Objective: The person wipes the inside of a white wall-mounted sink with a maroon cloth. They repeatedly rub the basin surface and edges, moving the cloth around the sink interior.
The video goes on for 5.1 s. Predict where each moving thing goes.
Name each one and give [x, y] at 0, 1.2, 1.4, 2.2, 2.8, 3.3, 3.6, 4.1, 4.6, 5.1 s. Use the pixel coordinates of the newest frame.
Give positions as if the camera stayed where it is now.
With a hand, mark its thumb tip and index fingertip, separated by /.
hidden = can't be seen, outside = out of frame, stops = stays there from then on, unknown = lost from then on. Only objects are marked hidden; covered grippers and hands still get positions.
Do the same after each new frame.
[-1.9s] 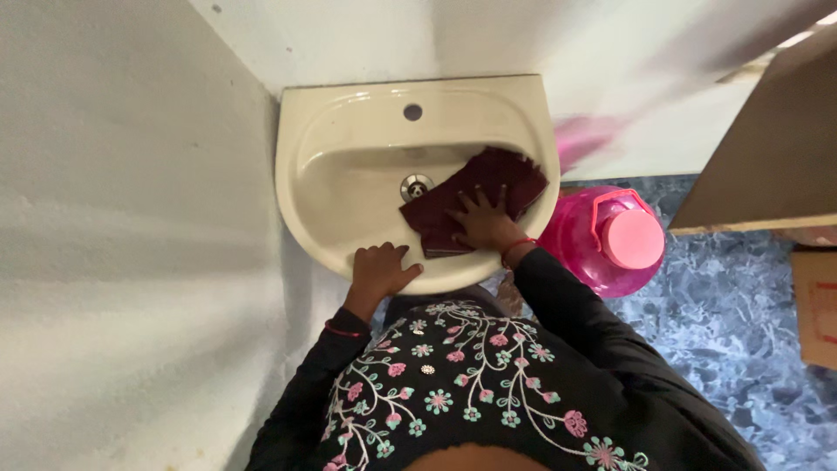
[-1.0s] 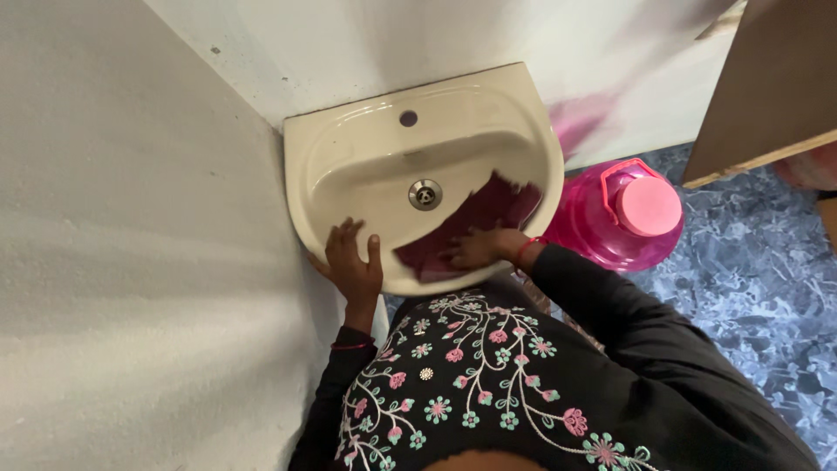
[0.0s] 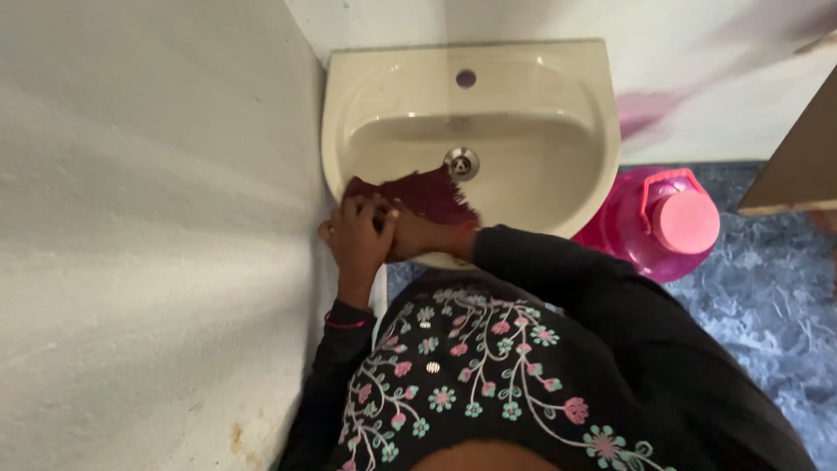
maroon cloth: [413, 203] [593, 177] [591, 152] [569, 91] [546, 96] [523, 89] [425, 99] [362, 150] [370, 123] [361, 130]
left hand: [394, 218]/[379, 205] [512, 279]/[499, 245] [513, 273]/[508, 241] [448, 132]/[427, 97] [450, 136]/[426, 98] [436, 135]/[412, 103] [378, 176]/[342, 148] [401, 228]/[350, 182] [398, 210]/[350, 172] [390, 212]/[341, 179]
right hand: [381, 264]/[356, 226] [549, 216]/[569, 173] [561, 174]/[594, 124] [503, 128]/[540, 77] [493, 150]/[518, 89] [466, 134]/[492, 74] [385, 130]/[393, 73] [371, 228]/[341, 192] [329, 120]/[338, 105] [340, 182]/[330, 144]

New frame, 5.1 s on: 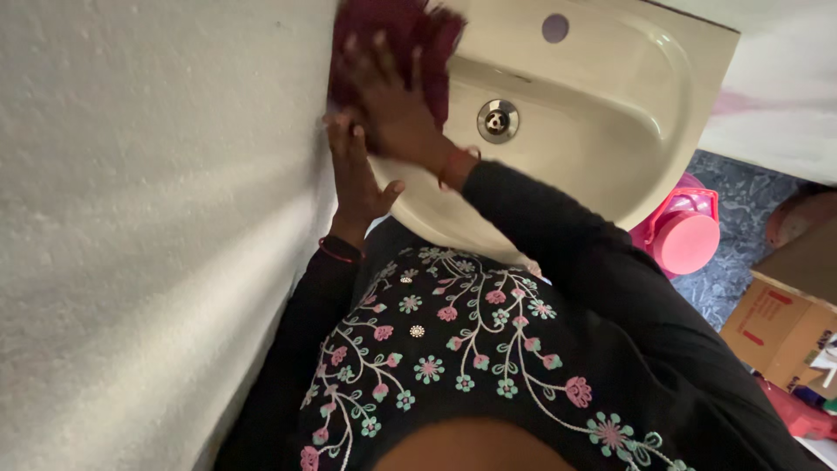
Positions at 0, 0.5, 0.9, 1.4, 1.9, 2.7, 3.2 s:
maroon cloth: [392, 65] [564, 73] [536, 79] [516, 80] [489, 191] [466, 215] [409, 135]
left hand: [404, 182]/[358, 126] [419, 174]/[402, 118] [427, 152]/[383, 107] [432, 161]/[406, 118] [426, 156]/[403, 114] [409, 167]/[387, 120] [395, 227]/[383, 164]
right hand: [348, 123]/[348, 68] [504, 61]/[555, 17] [473, 71]/[513, 23] [464, 106]/[452, 85] [465, 228]/[447, 187] [445, 251]/[426, 214] [365, 128]/[361, 90]

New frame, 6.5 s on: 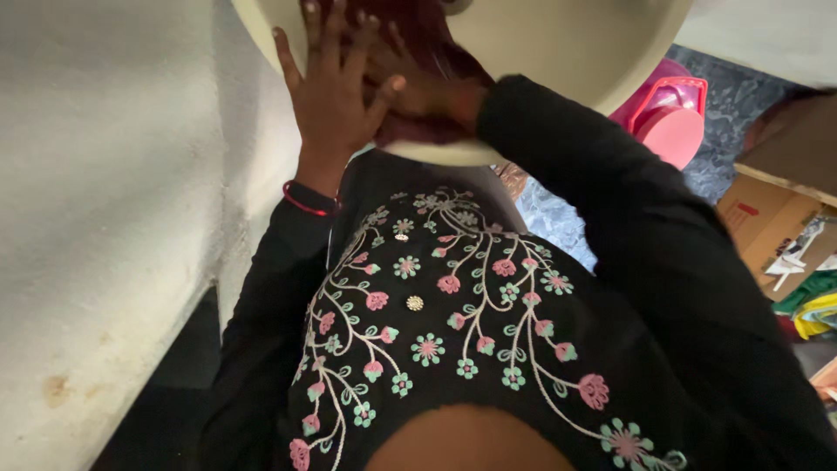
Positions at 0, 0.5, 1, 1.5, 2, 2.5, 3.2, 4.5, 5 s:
maroon cloth: [408, 68] [520, 64] [434, 12] [486, 48] [486, 37] [444, 54] [533, 47] outside outside
left hand: [399, 75]/[368, 21] [403, 81]/[365, 21] [404, 88]/[369, 37] [406, 94]/[380, 42] [407, 89]/[381, 43] [417, 80]/[388, 12] [410, 81]/[383, 28] [372, 16]/outside outside
right hand: [355, 94]/[337, 46] [456, 98]/[455, 44] [396, 16]/outside [431, 72]/[451, 11] [444, 23]/outside [400, 95]/[397, 42] [474, 66]/[509, 1] outside outside

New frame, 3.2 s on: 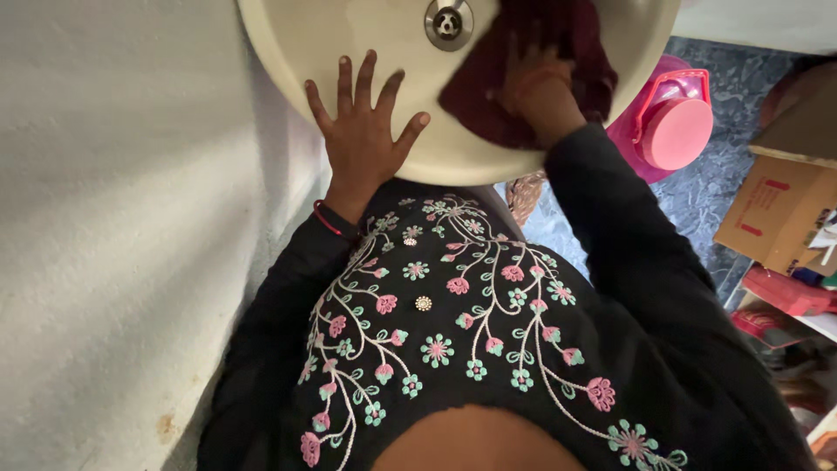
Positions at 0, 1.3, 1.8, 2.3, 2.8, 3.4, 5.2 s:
maroon cloth: [534, 71] outside outside outside outside outside hidden
left hand: [425, 116]/[397, 73] [386, 64]/outside [358, 27]/outside [355, 33]/outside [363, 46]/outside [373, 46]/outside [333, 167]/[295, 131]
right hand: [481, 94]/[507, 33] outside outside outside outside outside unknown

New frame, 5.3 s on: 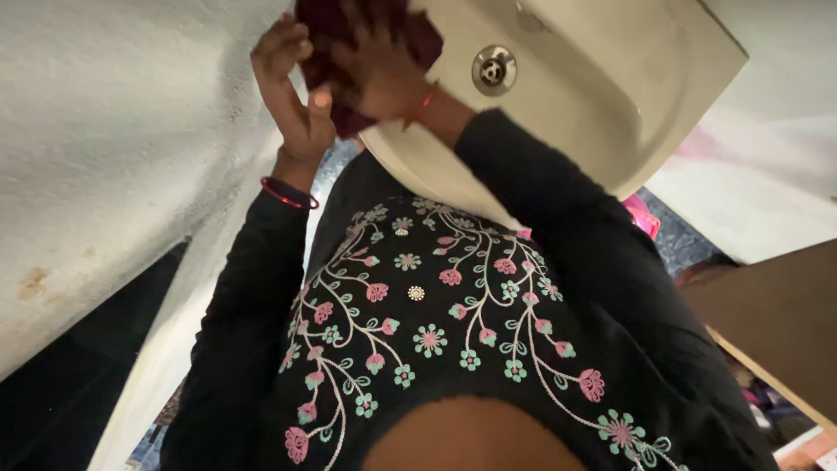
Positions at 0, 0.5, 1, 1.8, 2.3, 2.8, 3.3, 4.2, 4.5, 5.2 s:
maroon cloth: [366, 55] [427, 156] [527, 163] [495, 145] [453, 111] [491, 121] [449, 54] [486, 80] [518, 145] [496, 124]
left hand: [328, 88]/[310, 43] [419, 114]/[415, 96] [441, 166]/[431, 116] [458, 148]/[448, 88] [458, 154]/[454, 107] [467, 147]/[455, 84] [463, 152]/[454, 91] [397, 70]/[391, 35] [404, 72]/[398, 34] [402, 75]/[398, 36]
right hand: [330, 84]/[324, 33] [412, 206]/[385, 185] [517, 184]/[508, 164] [449, 186]/[459, 161] [418, 154]/[408, 125] [448, 162]/[449, 118] [420, 61]/[434, 29] [440, 86]/[470, 62] [484, 114]/[511, 107] [479, 107]/[482, 83]

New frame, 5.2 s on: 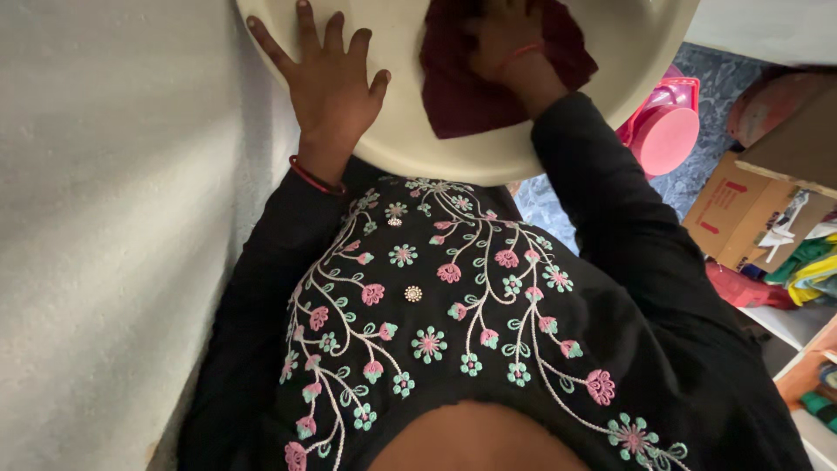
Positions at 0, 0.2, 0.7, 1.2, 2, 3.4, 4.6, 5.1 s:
maroon cloth: [500, 63] [498, 62] [499, 61] [415, 45] [429, 102] [407, 122] [483, 47] hidden
left hand: [381, 72]/[359, 33] [382, 73]/[360, 35] [385, 71]/[363, 35] [404, 52]/outside [412, 55]/outside [343, 65]/[318, 34] [432, 116]/[403, 93] [446, 117]/[413, 94]
right hand: [474, 53]/[467, 23] [477, 46]/[468, 21] [468, 52]/[464, 19] [362, 76]/[356, 20] [388, 136]/[365, 89] [387, 170]/[358, 123] [494, 13]/[506, 0] unknown

